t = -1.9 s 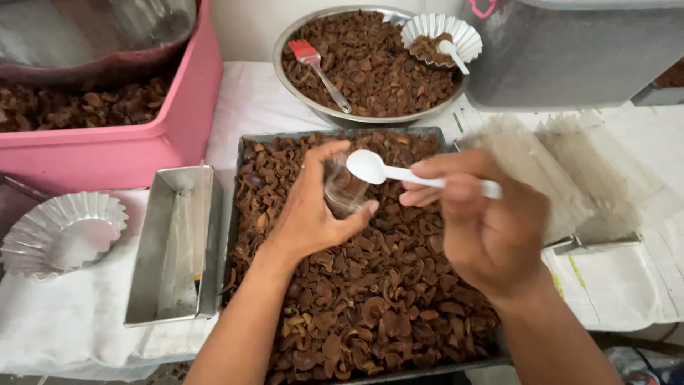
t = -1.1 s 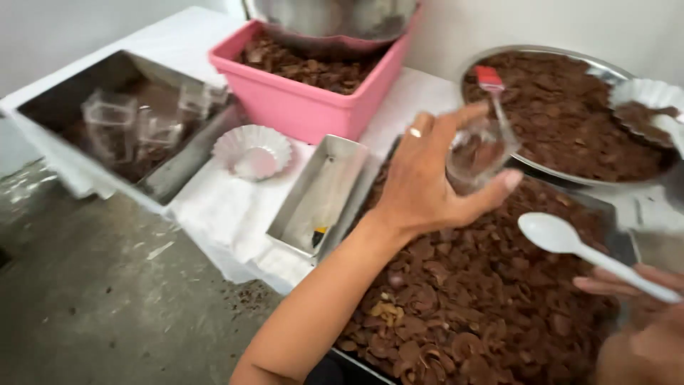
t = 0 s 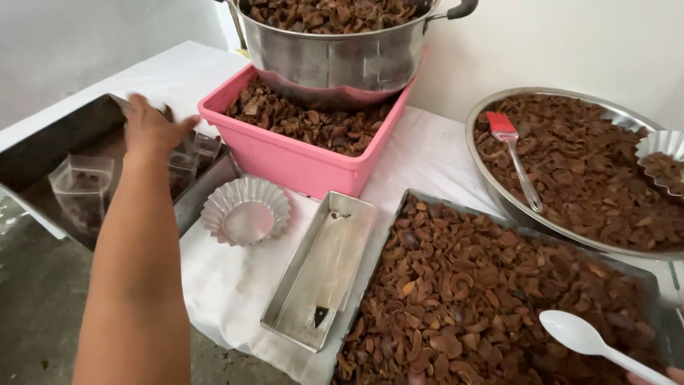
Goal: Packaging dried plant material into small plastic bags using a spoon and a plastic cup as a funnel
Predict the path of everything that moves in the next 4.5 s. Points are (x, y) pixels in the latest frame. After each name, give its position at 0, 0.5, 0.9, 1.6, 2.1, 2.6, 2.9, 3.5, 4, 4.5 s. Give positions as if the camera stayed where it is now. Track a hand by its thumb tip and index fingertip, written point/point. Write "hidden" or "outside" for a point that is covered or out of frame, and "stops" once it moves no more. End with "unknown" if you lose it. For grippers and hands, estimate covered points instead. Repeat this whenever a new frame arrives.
white plastic spoon: (617, 355) (610, 359) (627, 363) (627, 362) (679, 373) (663, 380) (656, 379) (641, 384) outside outside
small clear bag of dried pieces: (162, 113) (175, 125) (193, 142) (193, 142) (193, 142) hidden hidden hidden hidden hidden
small clear plastic bag: (326, 267) (326, 267) (326, 267) (350, 244) (404, 202) outside (647, 314) (631, 319) (642, 338) (624, 331)
left hand: (198, 117)/(136, 101) (177, 91)/(135, 86) (334, 175)/(343, 143) (335, 244)/(346, 223) (355, 223)/(375, 202) (599, 308)/(615, 282) (571, 322)/(571, 286) outside/(601, 347) (620, 373)/(588, 376) (610, 383)/outside

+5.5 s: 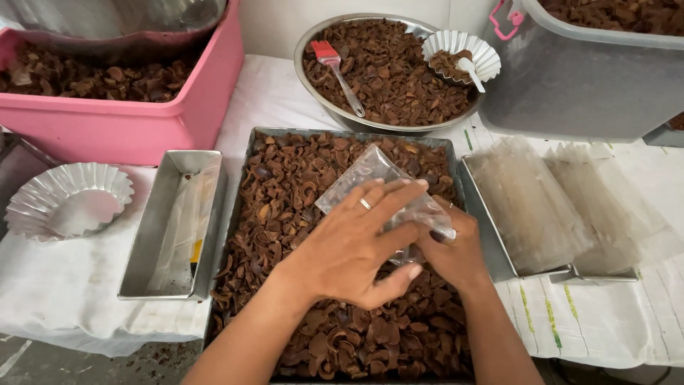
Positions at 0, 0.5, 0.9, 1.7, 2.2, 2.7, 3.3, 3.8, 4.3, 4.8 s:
white plastic spoon: (436, 232) (452, 195) (443, 198) (433, 196) (410, 201) (421, 195) (386, 205) (389, 209) (438, 211) (405, 207)
small clear plastic bag: (385, 198) (332, 179) (330, 178) (325, 174) (331, 172) (328, 175) (323, 171) (340, 168) (334, 167) (332, 169)
left hand: (416, 266)/(420, 229) (371, 201)/(361, 182) (355, 204)/(341, 169) (343, 178)/(338, 167) (335, 187)/(339, 167) (338, 201)/(342, 169) (360, 214)/(362, 166) (348, 192)/(368, 168) (331, 176)/(346, 148) (327, 177)/(341, 147)
right hand: (409, 224)/(406, 222) (475, 192)/(463, 186) (516, 193)/(467, 180) (483, 182)/(448, 191) (445, 185)/(419, 195) (483, 180)/(446, 190) (407, 223)/(397, 212) (414, 238)/(402, 221) (469, 183)/(450, 202) (449, 184)/(426, 197)

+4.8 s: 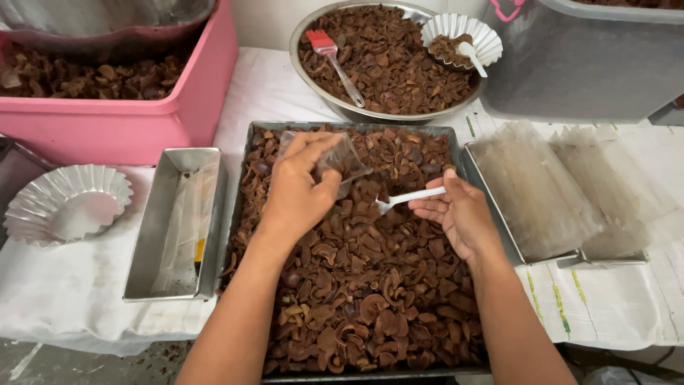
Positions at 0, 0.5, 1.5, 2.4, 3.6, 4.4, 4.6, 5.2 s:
white plastic spoon: (407, 197) (425, 179) (461, 151) (405, 211) (398, 172) (433, 158) (468, 188) (438, 203)
small clear plastic bag: (331, 160) (322, 158) (344, 156) (342, 159) (340, 154) (349, 155) stops
left hand: (327, 169)/(340, 138) (337, 189)/(343, 140) (338, 178)/(343, 131) (338, 179)/(347, 140) (352, 189)/(357, 130) (347, 182)/(350, 128) (348, 181)/(349, 127) (344, 185)/(353, 134)
right hand: (451, 171)/(428, 186) (496, 159)/(460, 171) (513, 139)/(494, 144) (442, 176)/(423, 195) (416, 171)/(418, 163) (490, 154)/(472, 154) (522, 155)/(498, 176) (483, 182)/(458, 196)

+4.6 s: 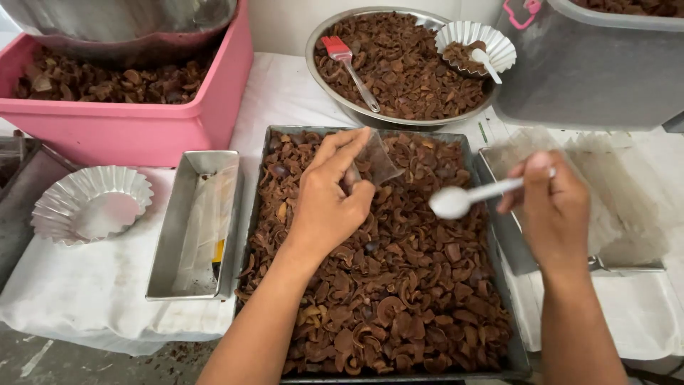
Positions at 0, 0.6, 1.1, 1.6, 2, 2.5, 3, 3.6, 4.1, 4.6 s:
white plastic spoon: (484, 192) (451, 207) (427, 219) (431, 213) (461, 174) (387, 162) (478, 162) (437, 236) (435, 236) (413, 226)
left hand: (365, 184)/(368, 131) (362, 188)/(371, 139) (363, 190)/(376, 141) (362, 188)/(373, 139) (376, 199)/(380, 138) (376, 195)/(387, 138) (369, 190)/(371, 128) (362, 190)/(370, 135) stops
right hand: (539, 160)/(513, 181) (497, 187)/(471, 200) (468, 197)/(445, 211) (488, 186)/(461, 199) (524, 135)/(494, 156) (403, 181)/(406, 180) (542, 158)/(516, 162) (477, 194)/(457, 216) (485, 195)/(462, 213) (451, 200)/(428, 216)

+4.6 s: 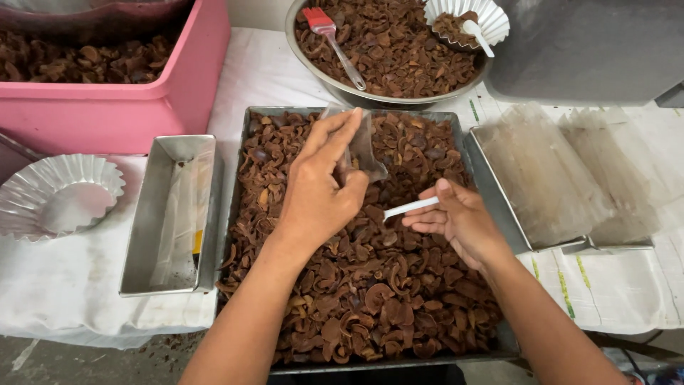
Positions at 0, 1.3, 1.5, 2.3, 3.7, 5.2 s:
white plastic spoon: (404, 209) (429, 139) (396, 153) (498, 143) (433, 91) (496, 77)
small clear plastic bag: (358, 148) (357, 149) (361, 147) (371, 153) (387, 160) (331, 132)
left hand: (350, 174)/(357, 115) (369, 184)/(370, 115) (369, 183)/(371, 112) (357, 168)/(355, 117) (409, 232)/(363, 100) (340, 164)/(323, 105)
right hand: (443, 182)/(419, 198) (482, 113)/(456, 137) (419, 164)/(426, 155) (559, 108)/(529, 130) (394, 117)/(397, 129) (512, 60)/(498, 59)

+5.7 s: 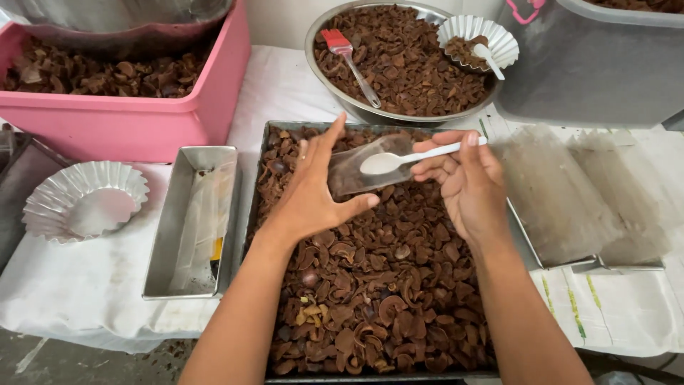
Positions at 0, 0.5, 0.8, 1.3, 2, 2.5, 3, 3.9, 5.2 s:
white plastic spoon: (420, 156) (414, 159) (429, 154) (469, 173) (410, 192) (419, 185) (457, 140) (372, 134) (426, 177)
small clear plastic bag: (366, 166) (354, 156) (355, 153) (342, 153) (343, 153) (346, 160) (352, 166) (345, 151) (350, 142)
left hand: (378, 209)/(343, 121) (357, 177)/(375, 137) (344, 173)/(347, 171) (321, 161)/(325, 161) (312, 162)/(323, 174) (305, 156)/(320, 170) (326, 169)/(336, 174) (326, 162)/(328, 161) (334, 156)/(340, 156)
right hand: (474, 135)/(438, 139) (456, 149)/(419, 145) (495, 139)/(453, 136) (514, 132)/(488, 155) (440, 160)/(423, 177) (460, 151)/(437, 165) (519, 88)/(487, 114) (389, 151)/(382, 138) (460, 154)/(440, 168)

